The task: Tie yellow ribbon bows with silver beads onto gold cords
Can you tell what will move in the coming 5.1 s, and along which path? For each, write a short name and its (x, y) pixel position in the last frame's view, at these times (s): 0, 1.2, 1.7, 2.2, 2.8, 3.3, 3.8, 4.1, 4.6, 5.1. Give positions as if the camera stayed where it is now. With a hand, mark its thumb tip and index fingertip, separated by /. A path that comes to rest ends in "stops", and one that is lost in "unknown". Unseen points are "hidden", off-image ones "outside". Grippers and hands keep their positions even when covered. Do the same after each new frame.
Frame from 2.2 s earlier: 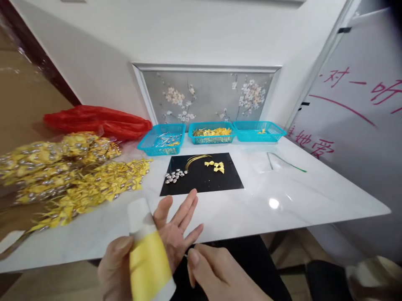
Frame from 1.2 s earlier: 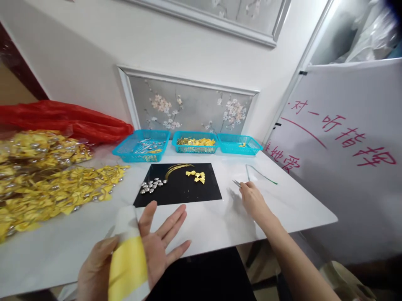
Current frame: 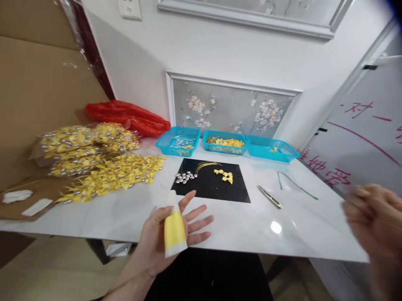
length of yellow thread: hidden (321, 212) (346, 222) outside hidden hidden (369, 273) (373, 246) (253, 207) (239, 197)

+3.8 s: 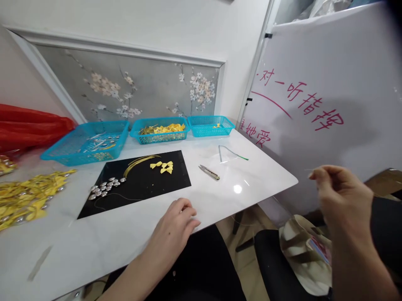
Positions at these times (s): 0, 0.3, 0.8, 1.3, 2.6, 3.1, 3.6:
length of yellow thread: (270, 219) (265, 202) (153, 220) (129, 218) (109, 251) (89, 261) (133, 194)
left hand: (196, 216)/(197, 224) (190, 204)/(189, 214) (136, 211)/(134, 226) (120, 239)/(129, 226) unknown
right hand: (315, 173)/(313, 175) (277, 189)/(274, 197) (160, 205)/(161, 224) (127, 212)/(138, 231) (128, 243)/(107, 261) (76, 275)/(88, 260) (241, 146)/(240, 151)

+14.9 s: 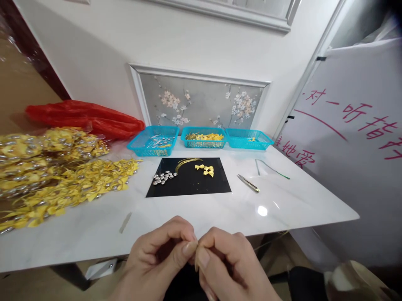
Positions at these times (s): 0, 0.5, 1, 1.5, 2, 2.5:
length of yellow thread: (198, 242) (190, 244) (186, 247) stops
thin sewing needle: (194, 247) (187, 248) (180, 248) stops
left hand: (192, 239)/(190, 254) (185, 232)/(181, 252) (189, 254)/(177, 258) (187, 254)/(174, 259) stops
right hand: (195, 247)/(194, 273) (189, 249)/(189, 259) (185, 256)/(186, 270) (185, 255)/(185, 268) (184, 256)/(185, 267) (186, 254)/(186, 270)

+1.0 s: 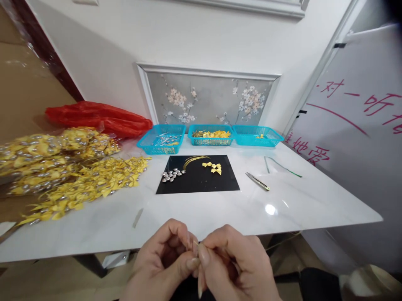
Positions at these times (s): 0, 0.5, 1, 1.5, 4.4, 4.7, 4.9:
left hand: (202, 250)/(189, 253) (201, 250)/(187, 253) (204, 249)/(188, 254) (201, 250)/(187, 256) (186, 240)/(182, 253) (204, 255)/(192, 258) (202, 251)/(190, 257)

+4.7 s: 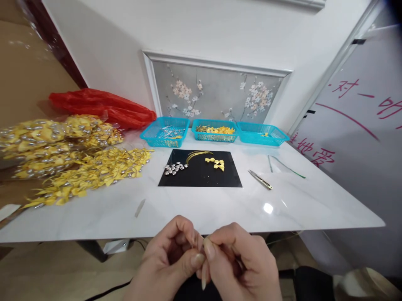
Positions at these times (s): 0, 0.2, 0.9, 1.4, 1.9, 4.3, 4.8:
thin sewing needle: (199, 242) (198, 241) (200, 242) (199, 243) (199, 242) (199, 245) (187, 233)
left hand: (208, 248)/(195, 250) (207, 244)/(193, 249) (212, 247)/(194, 253) (205, 248)/(193, 253) (203, 249)/(192, 253) (202, 246)/(193, 246) (188, 229)/(186, 254)

